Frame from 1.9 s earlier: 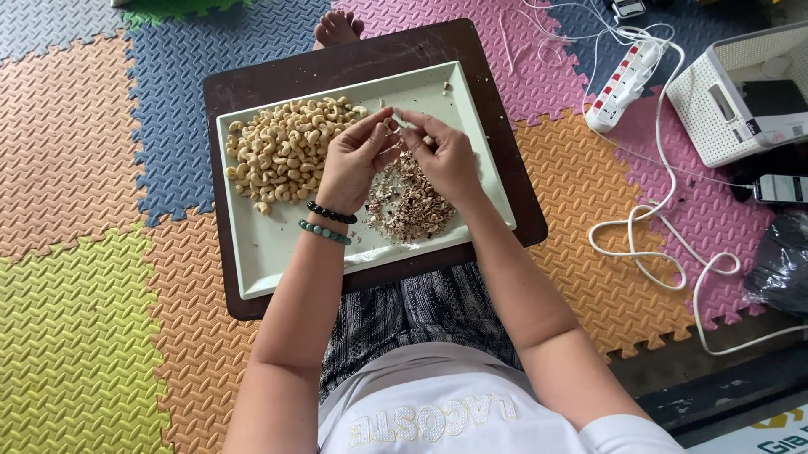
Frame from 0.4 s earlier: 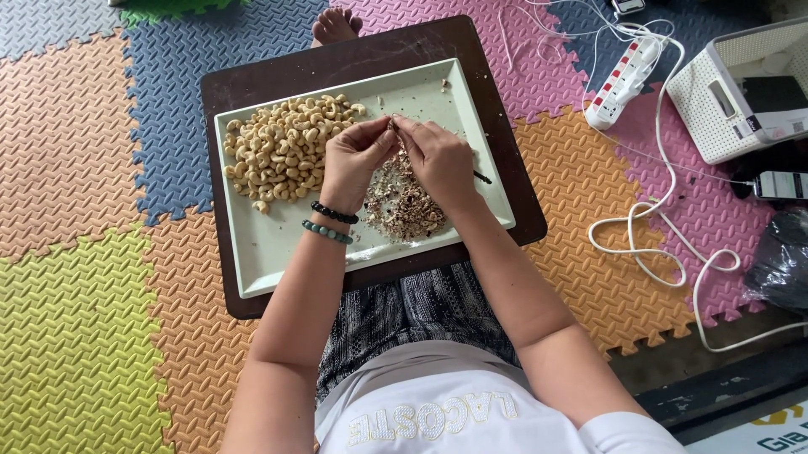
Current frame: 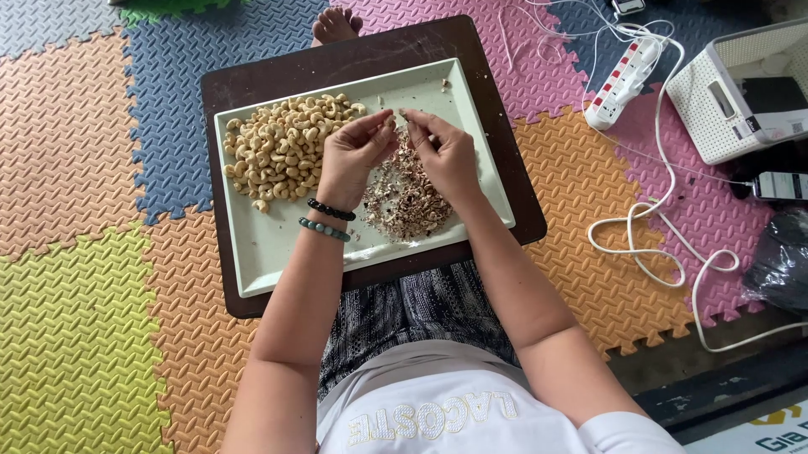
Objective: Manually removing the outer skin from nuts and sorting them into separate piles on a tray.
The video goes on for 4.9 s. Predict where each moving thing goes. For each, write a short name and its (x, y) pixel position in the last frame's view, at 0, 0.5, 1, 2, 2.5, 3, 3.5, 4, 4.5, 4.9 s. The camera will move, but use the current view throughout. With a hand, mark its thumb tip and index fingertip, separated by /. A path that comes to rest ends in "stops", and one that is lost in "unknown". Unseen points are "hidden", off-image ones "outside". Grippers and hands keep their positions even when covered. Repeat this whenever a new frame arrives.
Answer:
left hand: (390, 128)/(387, 112) (393, 131)/(389, 119) (392, 130)/(389, 119) (393, 133)/(387, 119) (397, 137)/(386, 111) (393, 133)/(384, 118) (395, 134)/(384, 117) (388, 138)/(365, 97) (387, 143)/(351, 96) (390, 131)/(378, 106)
right hand: (412, 127)/(405, 115) (405, 126)/(397, 118) (402, 127)/(396, 115) (401, 134)/(396, 125) (402, 135)/(396, 122) (401, 139)/(395, 124) (403, 131)/(397, 116) (404, 130)/(398, 121) (400, 140)/(394, 128) (408, 127)/(401, 108)

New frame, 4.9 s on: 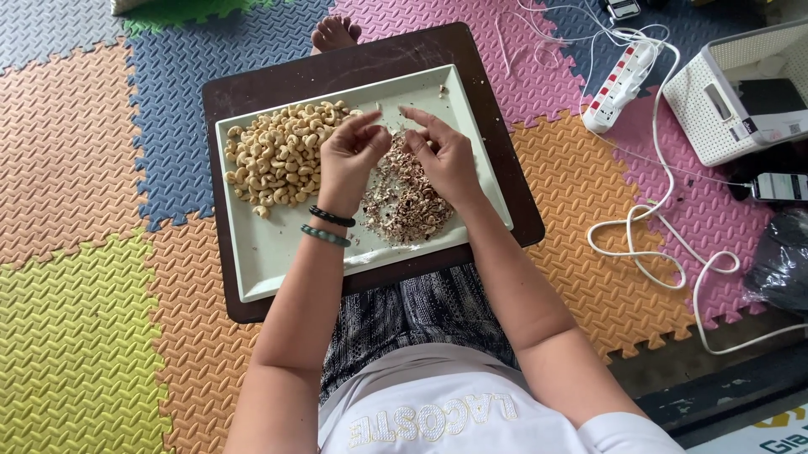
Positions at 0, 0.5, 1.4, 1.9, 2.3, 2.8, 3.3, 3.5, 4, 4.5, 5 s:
right hand: (406, 132)/(400, 113) (398, 136)/(390, 119) (397, 137)/(392, 125) (400, 133)/(394, 124) (396, 136)/(389, 125) (397, 137)/(390, 127) (397, 135)/(392, 123) (398, 137)/(391, 125) (400, 137)/(394, 124) stops

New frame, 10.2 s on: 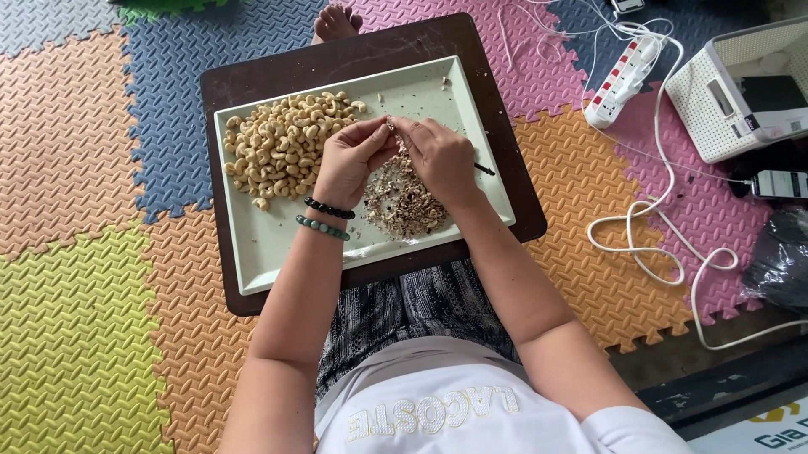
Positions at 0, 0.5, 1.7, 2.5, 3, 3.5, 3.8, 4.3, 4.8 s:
small black-handled knife: (433, 148) (435, 142) (432, 145) (493, 119) (478, 131) (441, 136) (434, 147) (433, 151) (432, 154)
cashew nut: hidden hidden hidden hidden hidden (410, 135) (394, 123) stops
left hand: (383, 127)/(385, 119) (375, 120)/(381, 118) (384, 124)/(389, 117) (336, 119)/(334, 110) (409, 145)/(415, 135) (411, 139)/(409, 121) (389, 130)/(385, 111) (392, 129)/(389, 114) (391, 134)/(391, 121)
right hand: (403, 130)/(397, 123) (413, 124)/(406, 105) (408, 129)/(402, 119) (484, 118)/(484, 73) (458, 141)/(457, 96) (416, 134)/(423, 90) (409, 134)/(404, 115) (409, 136)/(402, 122) (406, 141)/(399, 126)

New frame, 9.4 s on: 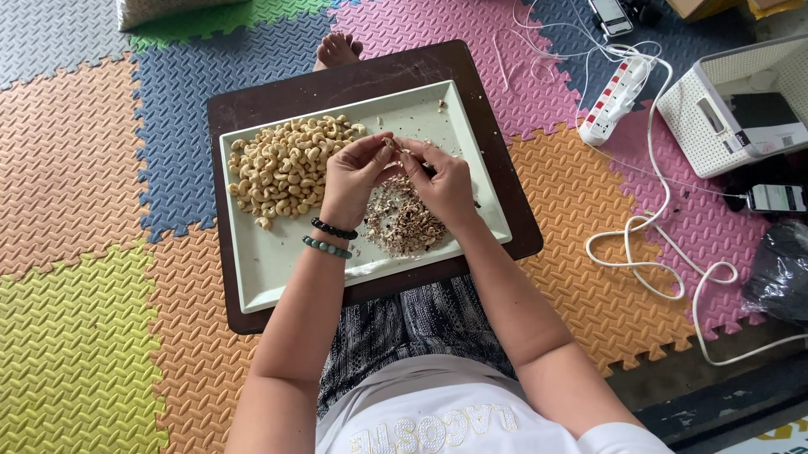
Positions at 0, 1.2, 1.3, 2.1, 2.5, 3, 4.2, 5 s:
cashew nut: (389, 143) (390, 141) (392, 142) (396, 143) stops
left hand: (389, 148)/(388, 133) (390, 150)/(387, 135) (391, 151)/(389, 137) (387, 148)/(390, 140) (394, 158)/(398, 148) (395, 151)/(393, 138) (396, 158)/(395, 146) (389, 152)/(394, 139)

